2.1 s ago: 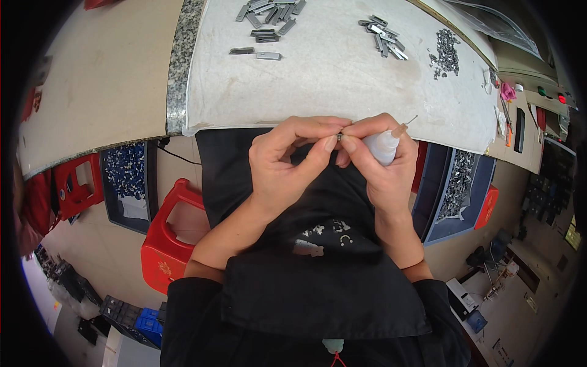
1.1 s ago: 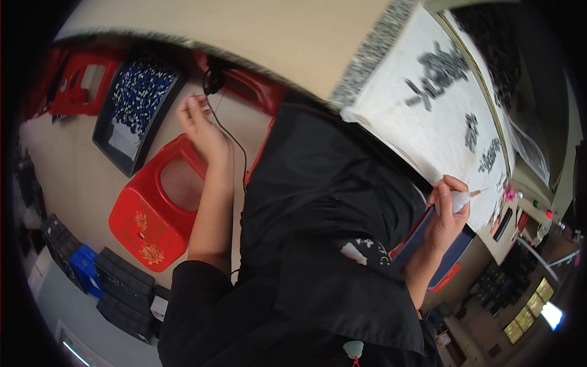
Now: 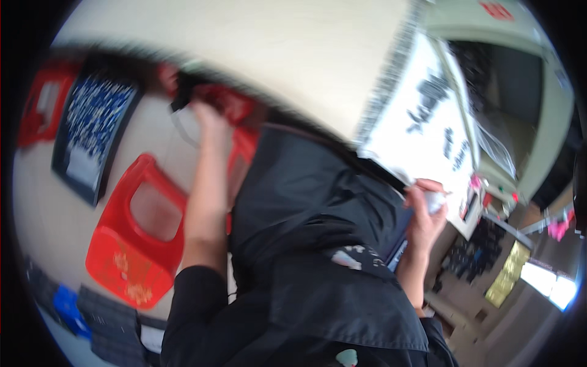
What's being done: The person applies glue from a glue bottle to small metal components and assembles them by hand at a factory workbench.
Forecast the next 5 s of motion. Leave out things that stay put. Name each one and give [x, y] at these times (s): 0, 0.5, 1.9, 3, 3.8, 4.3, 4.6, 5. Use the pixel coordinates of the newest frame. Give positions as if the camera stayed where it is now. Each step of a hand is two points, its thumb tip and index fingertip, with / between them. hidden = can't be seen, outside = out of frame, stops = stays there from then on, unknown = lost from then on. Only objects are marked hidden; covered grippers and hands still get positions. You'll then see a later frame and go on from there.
translucent glue bottle with needle tip: [434, 201] [428, 210] [445, 207] [459, 218] [450, 221] [450, 218] stops
pile of tiny metal inserts: [460, 155] [460, 155] [460, 155] [460, 155] [449, 151] [445, 155] [444, 153] [450, 162]
left hand: [195, 89]/[205, 86] [180, 91]/[188, 85] [426, 156]/[448, 135] [337, 64]/[325, 57] [444, 173]/[458, 151] [437, 186]/[454, 165] [439, 190]/[455, 169] [441, 163]/[452, 158]
right hand: [412, 188]/[417, 182] [412, 197]/[416, 191] [441, 195]/[443, 194] [454, 207]/[452, 208] [446, 211]/[449, 211] [446, 207]/[449, 206] [444, 208]/[446, 206] [444, 204]/[447, 202]

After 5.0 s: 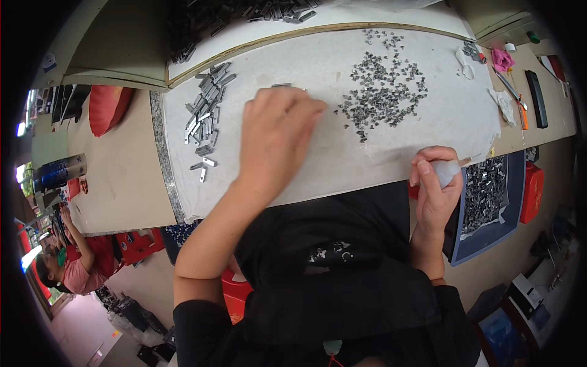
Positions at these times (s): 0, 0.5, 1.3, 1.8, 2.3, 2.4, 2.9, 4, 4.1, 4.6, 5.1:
translucent glue bottle with needle tip: [445, 172] [410, 182] [375, 177] [362, 175] [378, 176] [382, 178] [507, 145] [448, 167] [453, 186] [398, 195] [397, 199]
shiny rectangular metal sleeve: hidden [312, 116] [329, 164] [329, 155] [327, 172] [323, 160] [285, 145] [303, 140] stops
crumpled white tissue: [504, 105] [504, 105] [504, 105] [504, 105] [504, 105] [504, 105] [504, 105] [393, 166] [390, 157] [390, 150] [399, 147]
left hand: [322, 128]/[330, 105] [309, 123]/[311, 116] [329, 171]/[328, 145] [324, 166]/[323, 145] [325, 180]/[319, 161] [322, 168]/[320, 151] [288, 148]/[289, 138] [400, 163]/[400, 160] [394, 153]/[398, 150] [386, 152]/[395, 146] [395, 152]/[400, 155]
right hand: [421, 161]/[427, 152] [382, 177]/[385, 167] [346, 168]/[348, 154] [334, 164]/[339, 154] [370, 186]/[374, 158] [377, 184]/[380, 157] [499, 133]/[515, 129] [426, 159]/[438, 143] [429, 177]/[442, 158] [401, 172]/[395, 168] [403, 172]/[391, 170]

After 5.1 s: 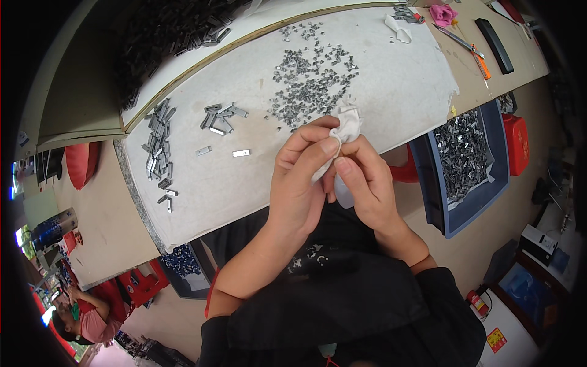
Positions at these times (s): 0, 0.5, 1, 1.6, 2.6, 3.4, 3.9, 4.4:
translucent glue bottle with needle tip: [344, 188] [372, 188] [391, 186] [392, 179] [387, 194] [401, 185] [394, 191] [401, 188]
crumpled white tissue: [341, 134] [326, 107] [423, 74] [387, 129] [375, 66] [398, 139] [381, 82] [425, 71]
left hand: [325, 141]/[332, 143] [306, 101]/[317, 97] [424, 66]/[420, 67] [381, 123]/[392, 126] [374, 46]/[382, 49] [402, 133]/[407, 132] [376, 58]/[387, 57] [412, 69]/[408, 58]
right hand: [341, 158]/[331, 160] [375, 162]/[361, 164] [401, 155]/[385, 160] [403, 149]/[385, 153] [394, 165]/[381, 174] [410, 154]/[393, 158] [400, 161]/[384, 169] [413, 159]/[397, 165]

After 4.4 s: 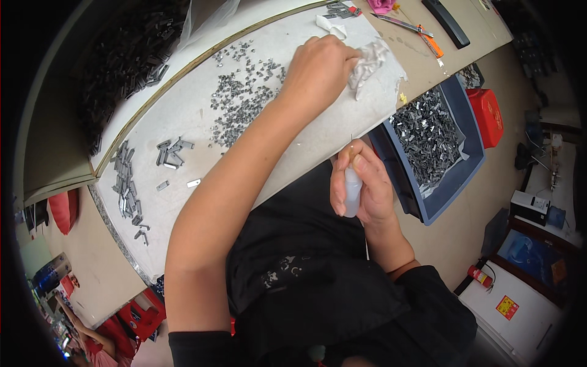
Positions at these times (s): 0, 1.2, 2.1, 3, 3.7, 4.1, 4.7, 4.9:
translucent glue bottle with needle tip: [352, 190] [311, 199] [316, 209] [310, 207] [305, 199] [303, 194] [300, 196] [294, 195]
crumpled white tissue: [369, 64] [376, 77] [376, 77] [376, 77] [376, 77] [369, 81] [331, 166] [353, 154]
long flat metal blade: [403, 25] [346, 145] [348, 140] [347, 139] [398, 41] [404, 37] stops
left hand: [351, 65]/[348, 54] [313, 159]/[333, 168] [322, 170]/[337, 184] [322, 167]/[335, 185] [314, 162]/[330, 181] [306, 155]/[318, 171] [313, 162]/[320, 174] [314, 166]/[321, 175]
right hand: [360, 158]/[344, 167] [375, 158]/[350, 135] [371, 159]/[348, 140] [365, 161]/[345, 141] [406, 76]/[389, 49] [370, 75]/[368, 65] [328, 155]/[318, 147] [351, 124]/[348, 119]

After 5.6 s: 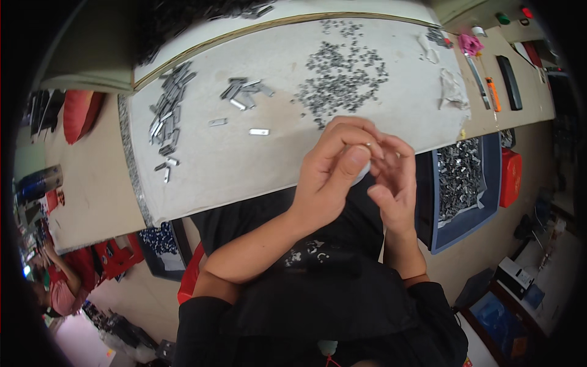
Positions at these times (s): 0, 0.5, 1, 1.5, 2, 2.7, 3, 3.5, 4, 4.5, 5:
translucent glue bottle with needle tip: [361, 170] [340, 157] [314, 163] [340, 160] [378, 204] [347, 214] [346, 214] [346, 216] [346, 213] [346, 211] [380, 143]
shiny rectangular metal sleeve: [259, 132] [259, 136] [283, 176] [276, 165] [288, 167] hidden hidden [290, 167] [291, 167] [291, 166] [273, 145]
left hand: [362, 147]/[372, 151] [254, 141]/[249, 127] [285, 181]/[280, 166] [280, 173]/[280, 156] [289, 173]/[292, 158] unknown
right hand: [370, 180]/[385, 135] [339, 163]/[339, 137] [294, 174]/[308, 143] [335, 169]/[338, 139] [357, 231]/[402, 186] [319, 239]/[359, 203] [318, 239]/[359, 203] [316, 239]/[357, 204] [319, 240]/[362, 204] [319, 238]/[361, 201] [378, 153]/[388, 134]

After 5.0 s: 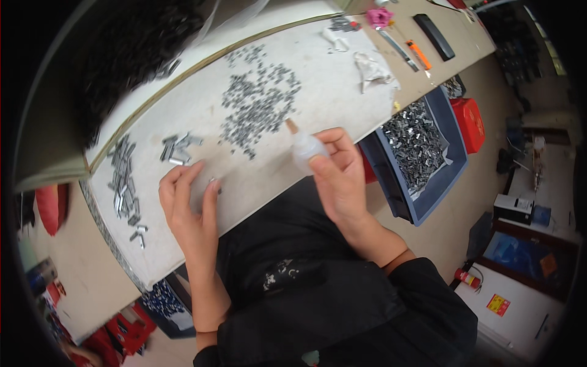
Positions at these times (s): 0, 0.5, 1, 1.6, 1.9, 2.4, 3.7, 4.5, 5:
translucent glue bottle with needle tip: [309, 151] [337, 116] [335, 129] [345, 136] [346, 136] [345, 137] [337, 124] [396, 113] [372, 107]
orange lighter: [419, 54] [421, 50] [421, 51] [381, 101] [381, 102] [382, 103] [427, 53] stops
left hand: [216, 188]/[210, 169] [350, 119]/[346, 100] [349, 134]/[345, 116] [361, 143]/[352, 127] [360, 145]/[351, 131] [357, 145]/[350, 129] [354, 135]/[338, 110] [365, 67]/[367, 56] [369, 67]/[368, 73]
right hand: [309, 162]/[316, 140] [426, 50]/[428, 40] [420, 54]/[420, 50] [396, 89]/[362, 99] [394, 89]/[362, 107] [392, 89]/[362, 107] [424, 56]/[426, 45] [403, 105]/[400, 89] [366, 102]/[373, 77]

